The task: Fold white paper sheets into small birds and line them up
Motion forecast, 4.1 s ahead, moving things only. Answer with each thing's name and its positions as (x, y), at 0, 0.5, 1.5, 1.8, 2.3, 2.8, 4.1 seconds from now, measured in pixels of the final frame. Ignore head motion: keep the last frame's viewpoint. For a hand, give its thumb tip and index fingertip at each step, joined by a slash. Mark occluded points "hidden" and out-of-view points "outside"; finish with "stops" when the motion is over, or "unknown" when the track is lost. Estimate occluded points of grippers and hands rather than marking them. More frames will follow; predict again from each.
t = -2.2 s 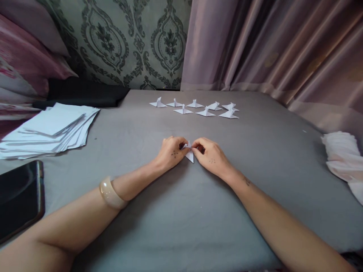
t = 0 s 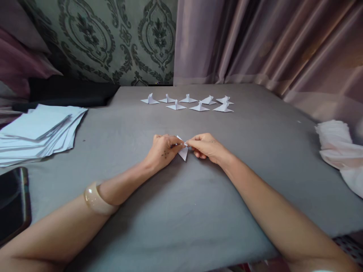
white folded paper bird: (183, 151) (179, 144) (180, 139) (179, 139) (178, 138) (179, 138) (156, 106)
left hand: (184, 145)/(187, 148) (178, 138)/(179, 141) (177, 145)/(178, 137) (174, 144)/(177, 140) (177, 140)/(176, 140) (178, 143)/(178, 143) (155, 109)/(154, 110)
right hand: (186, 144)/(191, 147) (187, 139)/(192, 145) (187, 145)/(180, 143) (186, 145)/(180, 143) (185, 147)/(179, 142) (186, 147)/(180, 144) (192, 141)/(184, 141)

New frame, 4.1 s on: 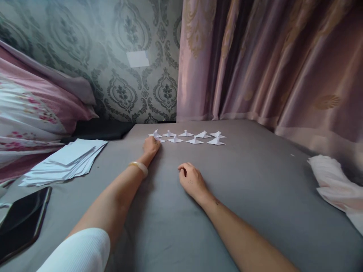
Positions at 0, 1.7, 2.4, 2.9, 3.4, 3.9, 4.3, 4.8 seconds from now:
small white paper square: (73, 153) (73, 153) (73, 152) (68, 153) (110, 123) (175, 180) (171, 176) (171, 172)
right hand: (183, 171)/(177, 170) (181, 171)/(179, 170) (180, 171)/(179, 170) (181, 171)/(178, 170) (181, 170)/(177, 169) (183, 166)/(181, 173) (181, 170)/(182, 177) (182, 168)/(182, 174)

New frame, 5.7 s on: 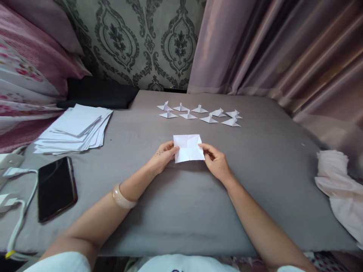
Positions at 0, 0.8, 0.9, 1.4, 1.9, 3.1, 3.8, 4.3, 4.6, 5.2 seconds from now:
small white paper square: (188, 148) (189, 145) (190, 145) (191, 150) (191, 150) (191, 151) (195, 149) stops
left hand: (182, 148)/(183, 146) (171, 150)/(174, 141) (171, 152)/(177, 143) (181, 152)/(179, 156) (181, 153)/(176, 155) (181, 164)/(178, 167) (190, 157)/(192, 157) (188, 145)/(186, 149) (190, 150)/(185, 146) (183, 158)/(189, 157)
right hand: (204, 153)/(198, 146) (200, 155)/(196, 153) (199, 155)/(196, 154) (199, 153)/(201, 159) (198, 153)/(203, 158) (201, 155)/(204, 156) (208, 151)/(206, 149) (199, 149)/(198, 153) (200, 152)/(198, 150) (197, 158)/(193, 157)

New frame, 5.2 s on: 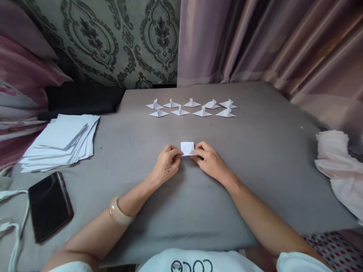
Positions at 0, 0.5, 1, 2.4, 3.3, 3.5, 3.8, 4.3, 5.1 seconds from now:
left hand: (179, 158)/(184, 155) (183, 151)/(182, 154) (182, 152)/(180, 153) (182, 164)/(183, 162) (183, 155)/(183, 155) (181, 155)/(181, 155) (181, 157)/(181, 154) (180, 152)/(180, 153) (180, 151)/(178, 154)
right hand: (193, 156)/(189, 155) (192, 150)/(195, 155) (190, 149)/(195, 153) (189, 153)/(191, 151) (200, 151)/(195, 144) (198, 153)/(191, 144) (193, 153)/(189, 153) (191, 152)/(191, 153) (190, 150)/(193, 154)

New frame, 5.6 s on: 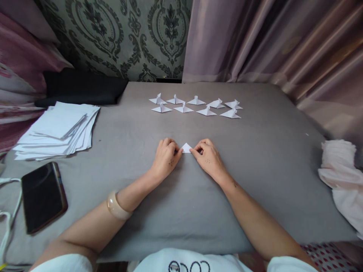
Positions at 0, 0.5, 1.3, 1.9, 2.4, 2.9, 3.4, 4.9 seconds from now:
small white paper square: (186, 148) (187, 148) (187, 140) (186, 148) (189, 152) (192, 151) (190, 158) (185, 148)
left hand: (182, 150)/(178, 152) (182, 153)/(186, 154) (185, 142)/(185, 146) (188, 147)/(186, 148) (191, 149)/(187, 152) (193, 153)/(188, 154) (192, 151)/(189, 156) (189, 149)/(187, 140)
right hand: (192, 149)/(195, 153) (196, 150)/(196, 152) (186, 150)/(187, 149) (188, 151)/(188, 155) (189, 153)/(189, 157) (198, 141)/(199, 151) (194, 145)/(194, 156) (189, 149)/(188, 147)

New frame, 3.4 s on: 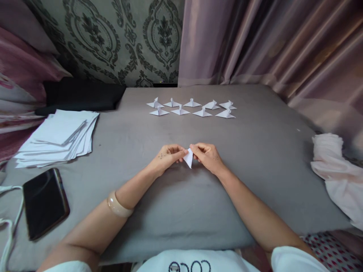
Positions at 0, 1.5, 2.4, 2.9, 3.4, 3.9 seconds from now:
small white paper square: (188, 157) (183, 148) (186, 147) (181, 151) (181, 150) (189, 152)
left hand: (190, 151)/(187, 155) (187, 148)/(184, 141) (185, 147)/(182, 137) (182, 143)/(179, 143) (181, 142)/(178, 143) (192, 151)/(191, 145)
right hand: (191, 145)/(192, 155) (187, 149)/(186, 147) (188, 146)/(187, 147) (189, 148)/(188, 149) (187, 152)/(186, 147) (189, 148)/(190, 147)

